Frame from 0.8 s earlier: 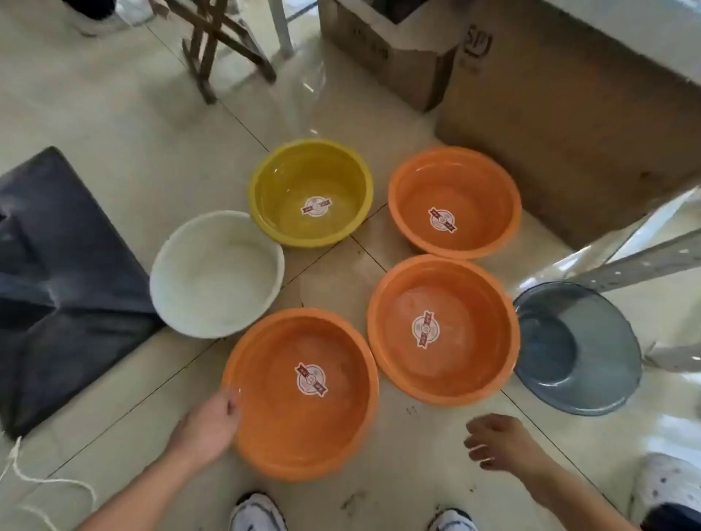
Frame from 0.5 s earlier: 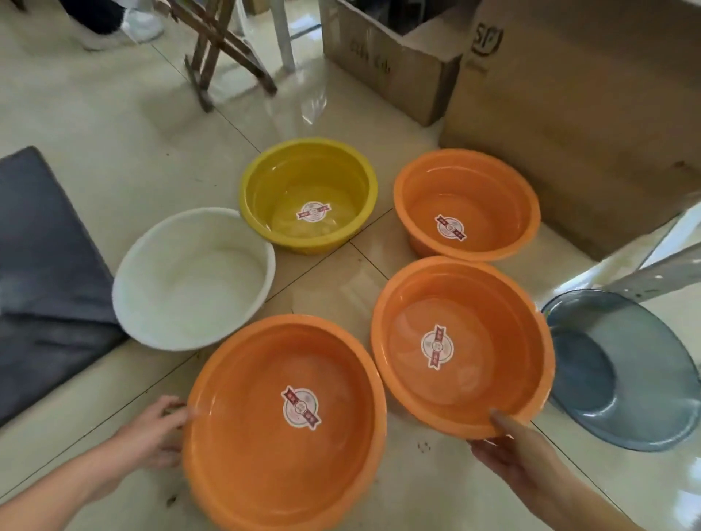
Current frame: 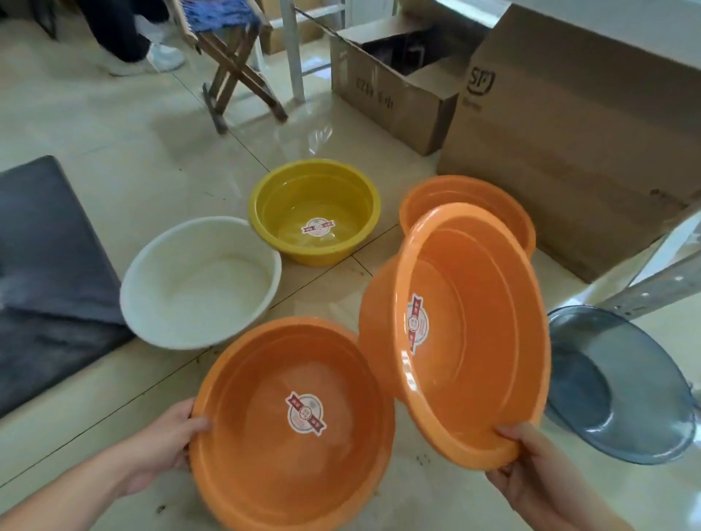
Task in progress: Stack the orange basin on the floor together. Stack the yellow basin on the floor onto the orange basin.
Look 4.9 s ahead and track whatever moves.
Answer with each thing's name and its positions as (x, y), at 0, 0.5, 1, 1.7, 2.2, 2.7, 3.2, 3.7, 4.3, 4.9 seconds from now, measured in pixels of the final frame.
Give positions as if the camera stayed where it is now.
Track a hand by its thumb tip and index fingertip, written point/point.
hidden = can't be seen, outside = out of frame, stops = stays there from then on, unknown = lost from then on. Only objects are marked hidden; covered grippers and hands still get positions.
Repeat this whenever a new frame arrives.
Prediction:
orange basin: (460, 334) (330, 404) (334, 406) (350, 398) hidden hidden hidden hidden hidden hidden
orange basin: (468, 195) (468, 195) (468, 195) (450, 175) (357, 398) (356, 403) (348, 380) (357, 405) hidden hidden
yellow basin: (314, 211) (314, 211) (314, 211) (314, 211) (314, 211) (314, 211) (318, 212) (343, 193) (362, 401) (366, 399)
left hand: (218, 427)/(233, 418) (226, 360)/(269, 384) (254, 387)/(266, 387) (267, 370)/(283, 373) (235, 339)/(278, 371) (277, 375)/(287, 365) (272, 365)/(281, 355) (260, 364)/(280, 383) (232, 355)/(265, 375) (173, 333)/(174, 332)
right hand: (483, 434)/(472, 415) (412, 427)/(414, 442) (455, 287)/(452, 303) (486, 270)/(481, 250) (444, 382)/(448, 368) (405, 331)/(420, 303) (338, 233)/(339, 238) (419, 264)/(404, 250) (435, 361)/(432, 333) (412, 361)/(437, 333)

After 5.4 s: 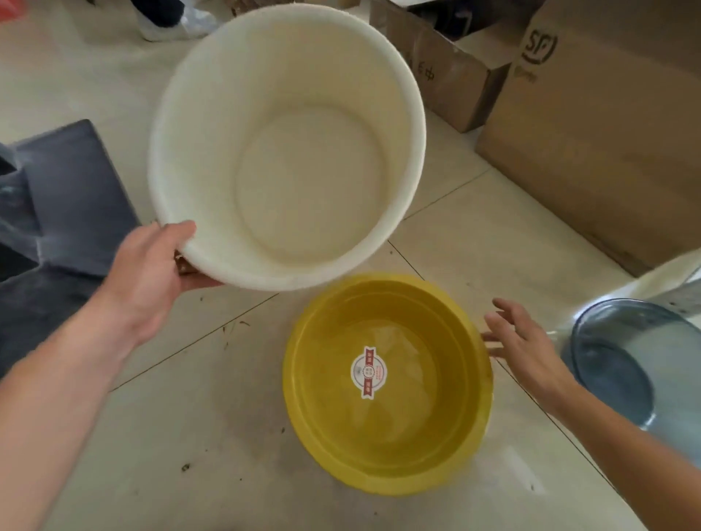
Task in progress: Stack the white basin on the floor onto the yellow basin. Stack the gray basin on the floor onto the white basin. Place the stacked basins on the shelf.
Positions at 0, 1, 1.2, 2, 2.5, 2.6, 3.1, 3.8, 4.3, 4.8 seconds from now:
yellow basin: (388, 382) hidden hidden hidden hidden hidden hidden (489, 353) outside outside
white basin: (288, 149) (381, 381) (371, 379) (379, 468) (384, 489) (384, 489) (386, 485) (495, 336) outside outside
translucent gray basin: (641, 374) (641, 374) (641, 374) (383, 324) (378, 374) (381, 373) (389, 376) (491, 214) outside outside
left hand: (189, 224)/(211, 220) (305, 335)/(288, 356) (298, 343)/(291, 358) (290, 345)/(309, 361) (285, 326)/(319, 360) (287, 329)/(319, 359) (296, 359)/(318, 377) (390, 149)/(419, 183) outside outside
right hand: (488, 312)/(491, 298) (500, 348)/(491, 345) (591, 379)/(554, 396) (493, 350)/(486, 332) (462, 345)/(469, 331) (462, 345)/(471, 334) (484, 375)/(492, 378) outside/(634, 240) unknown

